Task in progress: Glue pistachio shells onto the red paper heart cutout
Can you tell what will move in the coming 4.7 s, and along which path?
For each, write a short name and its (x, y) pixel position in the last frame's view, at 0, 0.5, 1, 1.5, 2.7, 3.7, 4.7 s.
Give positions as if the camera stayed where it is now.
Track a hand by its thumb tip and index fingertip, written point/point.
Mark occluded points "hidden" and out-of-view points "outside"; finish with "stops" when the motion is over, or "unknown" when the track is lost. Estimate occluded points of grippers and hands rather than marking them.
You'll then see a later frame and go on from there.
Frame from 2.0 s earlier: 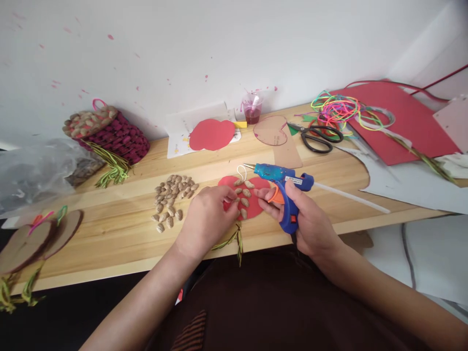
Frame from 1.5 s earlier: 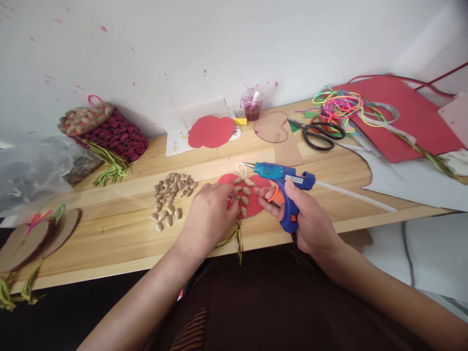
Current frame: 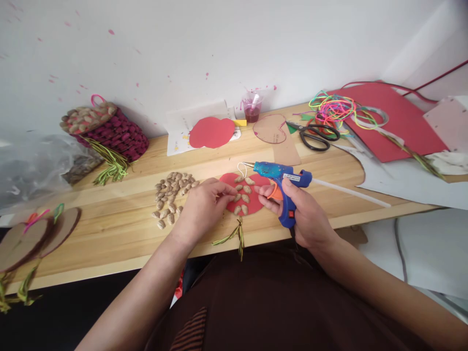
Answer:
left hand: (231, 194)/(236, 195) (231, 195)/(240, 197) (234, 194)/(240, 201) (226, 195)/(239, 191) (239, 209)/(246, 200) stops

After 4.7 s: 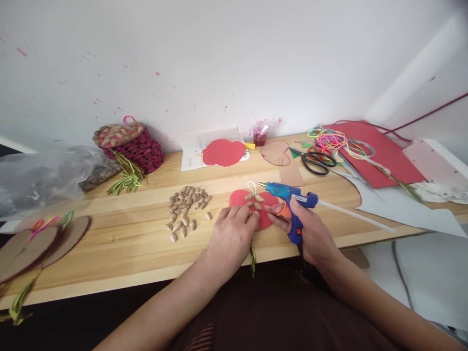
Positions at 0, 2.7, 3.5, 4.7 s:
left hand: (251, 224)/(256, 218) (260, 257)/(272, 253) (248, 228)/(257, 214) (241, 221)/(245, 220)

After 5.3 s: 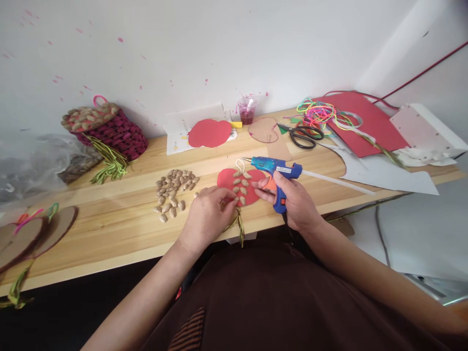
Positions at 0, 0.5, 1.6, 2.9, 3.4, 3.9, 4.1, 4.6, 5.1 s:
blue hot glue gun: (279, 173) (279, 173) (285, 171) (285, 168) (285, 167) (286, 167) (291, 166) (292, 199) (294, 209)
pistachio shell: (243, 201) (243, 201) (243, 201) hidden hidden hidden (249, 189) (223, 185) (221, 195)
left hand: (233, 201)/(235, 200) (233, 200)/(235, 199) (228, 200)/(234, 200) (248, 196)/(245, 201) (251, 197)/(246, 201) (250, 196)/(249, 199) (247, 188)/(247, 190) (223, 191)/(225, 189) (223, 200)/(225, 196)
right hand: (275, 170)/(267, 181) (275, 170)/(267, 180) (282, 169)/(273, 179) (284, 163)/(273, 175) (282, 164)/(274, 175) (283, 164)/(274, 175) (289, 163)/(275, 176) (285, 208)/(270, 221) (287, 221)/(273, 233)

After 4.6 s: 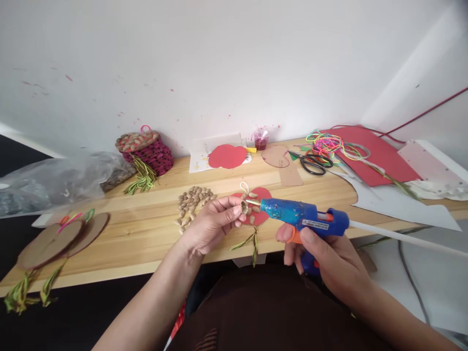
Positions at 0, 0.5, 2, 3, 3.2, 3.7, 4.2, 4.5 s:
blue hot glue gun: (306, 220) (308, 230) (308, 230) (303, 234) stops
pistachio shell: (244, 204) (243, 212) (244, 214) (239, 207) stops
right hand: (300, 228)/(285, 240) (302, 240)/(289, 252) (299, 240)/(293, 257) (295, 246)/(298, 272) stops

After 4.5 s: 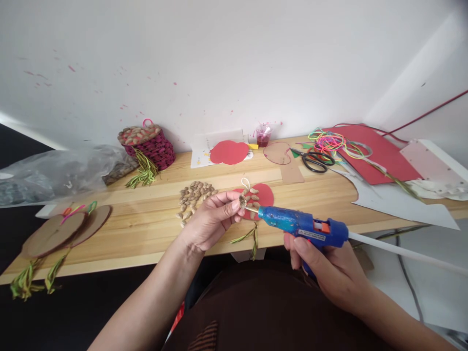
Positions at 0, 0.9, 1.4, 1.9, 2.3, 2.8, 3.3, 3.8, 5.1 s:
blue hot glue gun: (303, 227) (307, 197) (296, 186) stops
pistachio shell: (243, 202) (251, 203) (260, 213) hidden hidden hidden (260, 215) (260, 215) hidden
left hand: (242, 204)/(242, 201) (253, 202)/(252, 201) (261, 212)/(262, 216) (261, 213)/(262, 217) (261, 211)/(264, 216) (260, 211)/(265, 214) (258, 208)/(265, 213) (258, 209)/(263, 214) (259, 211)/(262, 216)
right hand: (294, 239)/(297, 264) (302, 197)/(292, 210) (292, 180)/(283, 191) (291, 183)/(283, 192) (291, 184)/(282, 192) (291, 183)/(282, 192) (291, 183)/(282, 192) stops

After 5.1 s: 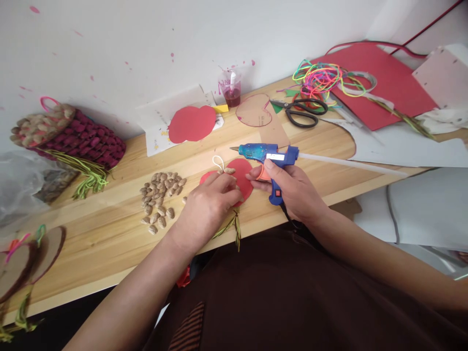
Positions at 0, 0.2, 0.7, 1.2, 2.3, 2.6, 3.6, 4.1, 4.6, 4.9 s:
left hand: (237, 197)/(241, 200) (237, 196)/(241, 200) (222, 208)/(239, 195) (233, 217)/(245, 199) (239, 217)/(243, 199) (238, 217)/(244, 199) unknown

